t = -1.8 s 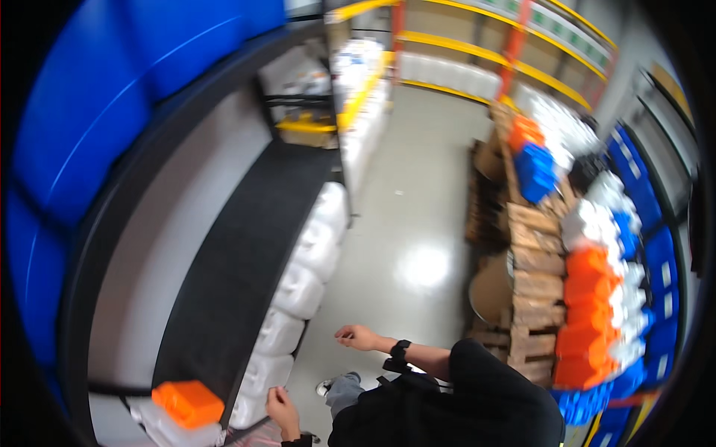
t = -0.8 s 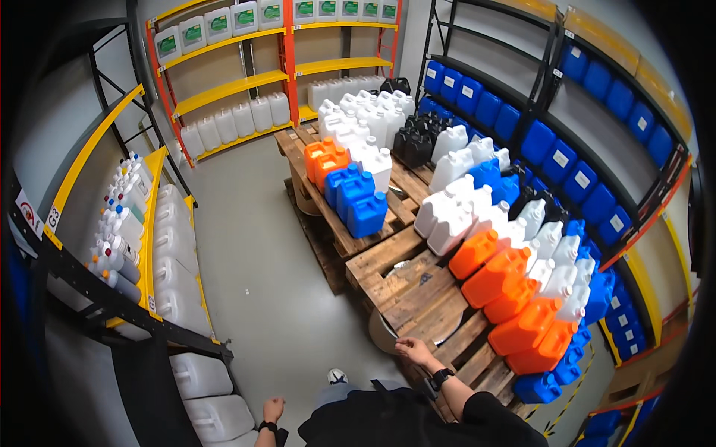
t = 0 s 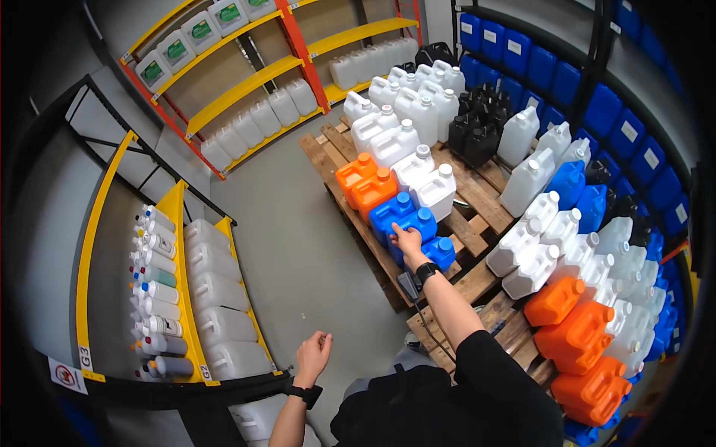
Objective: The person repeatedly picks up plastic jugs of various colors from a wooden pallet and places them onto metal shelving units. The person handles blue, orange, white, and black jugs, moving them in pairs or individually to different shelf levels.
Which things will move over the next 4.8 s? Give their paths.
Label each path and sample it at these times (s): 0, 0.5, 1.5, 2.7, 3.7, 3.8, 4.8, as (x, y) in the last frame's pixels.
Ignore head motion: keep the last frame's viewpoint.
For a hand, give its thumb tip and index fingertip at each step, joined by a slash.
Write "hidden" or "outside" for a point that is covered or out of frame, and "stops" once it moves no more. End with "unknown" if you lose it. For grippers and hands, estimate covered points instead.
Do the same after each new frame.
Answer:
small blue jug: (414, 231) (405, 248) outside outside hidden hidden hidden
small blue jug: (440, 254) (440, 254) (414, 348) hidden hidden hidden hidden
left hand: (330, 336)/(326, 340) (342, 271)/(339, 274) (419, 344)/(436, 344) unknown
right hand: (390, 224)/(395, 227) (410, 250)/(411, 260) outside unknown

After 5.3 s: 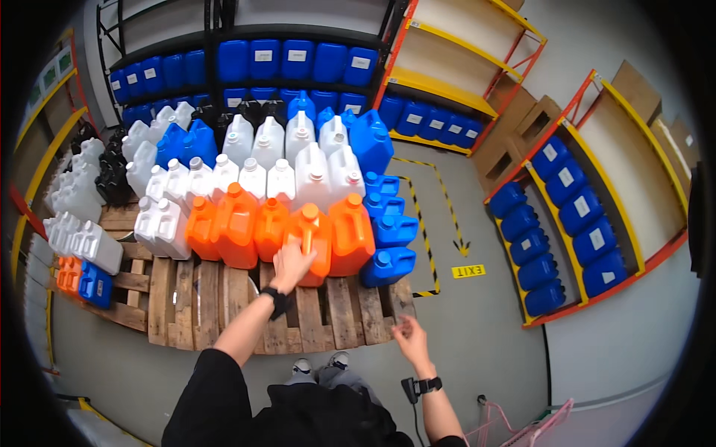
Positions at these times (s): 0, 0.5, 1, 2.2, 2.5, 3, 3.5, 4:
large orange jug: (309, 244) (263, 331) (302, 330) hidden hidden outside stops
large orange jug: (350, 236) (342, 235) (386, 372) hidden hidden hidden hidden hidden
left hand: (312, 249)/(300, 250) (263, 349)/(248, 356) (296, 346)/(285, 339) unknown
right hand: (391, 328)/(399, 316) (342, 237)/(356, 216) (390, 391)/(411, 371) unknown

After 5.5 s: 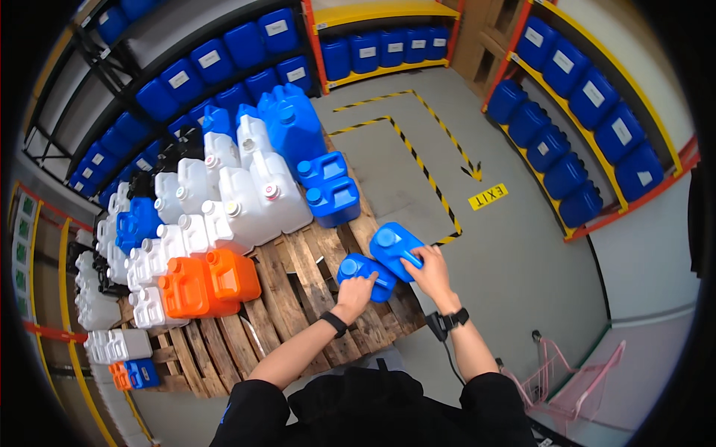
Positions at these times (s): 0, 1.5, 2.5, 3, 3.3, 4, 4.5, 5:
small blue jug: (366, 276) outside outside stops
small blue jug: (397, 250) outside outside hidden hidden hidden hidden hidden
white jug with yellow-marked cap: (246, 207) (246, 207) (246, 207) (246, 207) (246, 207) (246, 207) (243, 210) (263, 294)
left hand: (370, 284)/(374, 274) outside outside (325, 377)/(322, 373) (303, 379)/(302, 376) (248, 254)/(239, 239) (261, 215)/(248, 206) (290, 320)/(275, 310)
right hand: (405, 263)/(413, 257) outside outside outside (434, 421)/(435, 418) (415, 362)/(424, 351) (417, 365)/(430, 354) (302, 231)/(296, 206)

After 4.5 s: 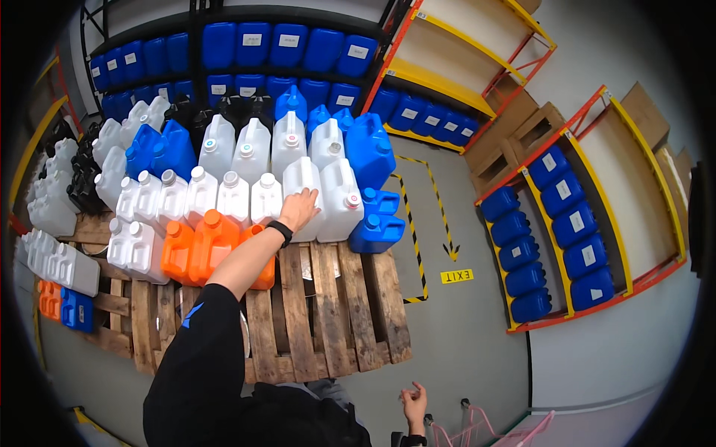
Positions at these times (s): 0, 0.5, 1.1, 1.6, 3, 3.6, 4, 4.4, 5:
white jug with yellow-marked cap: (302, 197) (307, 285) (304, 300) (306, 299) (337, 383) outside outside hidden hidden
white jug with red-marked cap: (339, 201) (339, 201) (344, 224) (361, 309) (384, 411) outside outside hidden hidden
left hand: (319, 211)/(312, 196) (328, 318)/(315, 304) (327, 334)/(316, 321) (332, 336)/(319, 318) (332, 392)/(331, 381) outside outside unknown
right hand: (403, 389)/(413, 382) (364, 243)/(370, 220) (349, 238)/(353, 224) (358, 344)/(368, 330) (392, 434)/(396, 433) outside unknown

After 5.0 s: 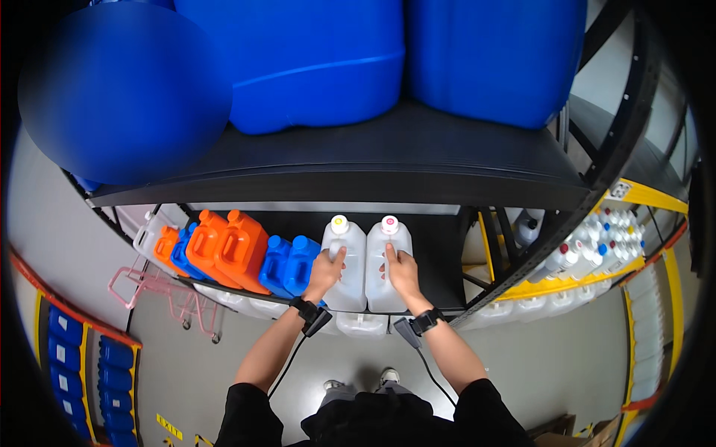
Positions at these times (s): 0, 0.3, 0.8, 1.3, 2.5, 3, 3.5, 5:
small orange jug: hidden hidden hidden hidden hidden hidden outside (435, 279)
large orange jug: hidden hidden hidden hidden hidden hidden outside (479, 360)
left hand: (345, 250)/(337, 259) (332, 285)/(317, 277) outside outside unknown
right hand: (387, 246)/(385, 262) (417, 285)/(417, 287) (417, 371)/(421, 372) (353, 368)/(357, 367) outside unknown

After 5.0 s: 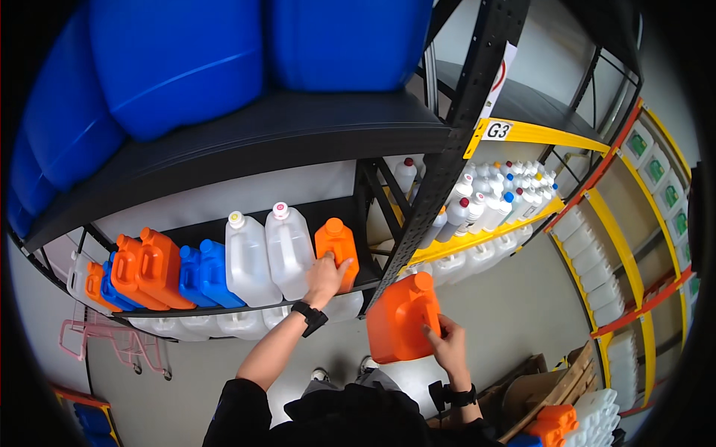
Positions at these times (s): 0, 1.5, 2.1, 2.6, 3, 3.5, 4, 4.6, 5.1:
large orange jug: (403, 320) (284, 441) outside (511, 382) (520, 335) (546, 323) (558, 303) (579, 269) (583, 245)
white jug with white cap: (576, 443) (576, 443) (576, 443) (576, 443) (576, 443) outside hidden (630, 302) (606, 254)
left hand: (351, 260)/(333, 262) outside outside (520, 386)/(518, 379) (533, 338)/(530, 333) (559, 319)/(555, 314) (571, 303)/(567, 299) (593, 266)/(586, 264) (597, 241)/(591, 239)
right hand: (425, 326)/(428, 318) (293, 444)/(285, 442) outside (500, 428)/(501, 440) (553, 441)/outside outside unknown

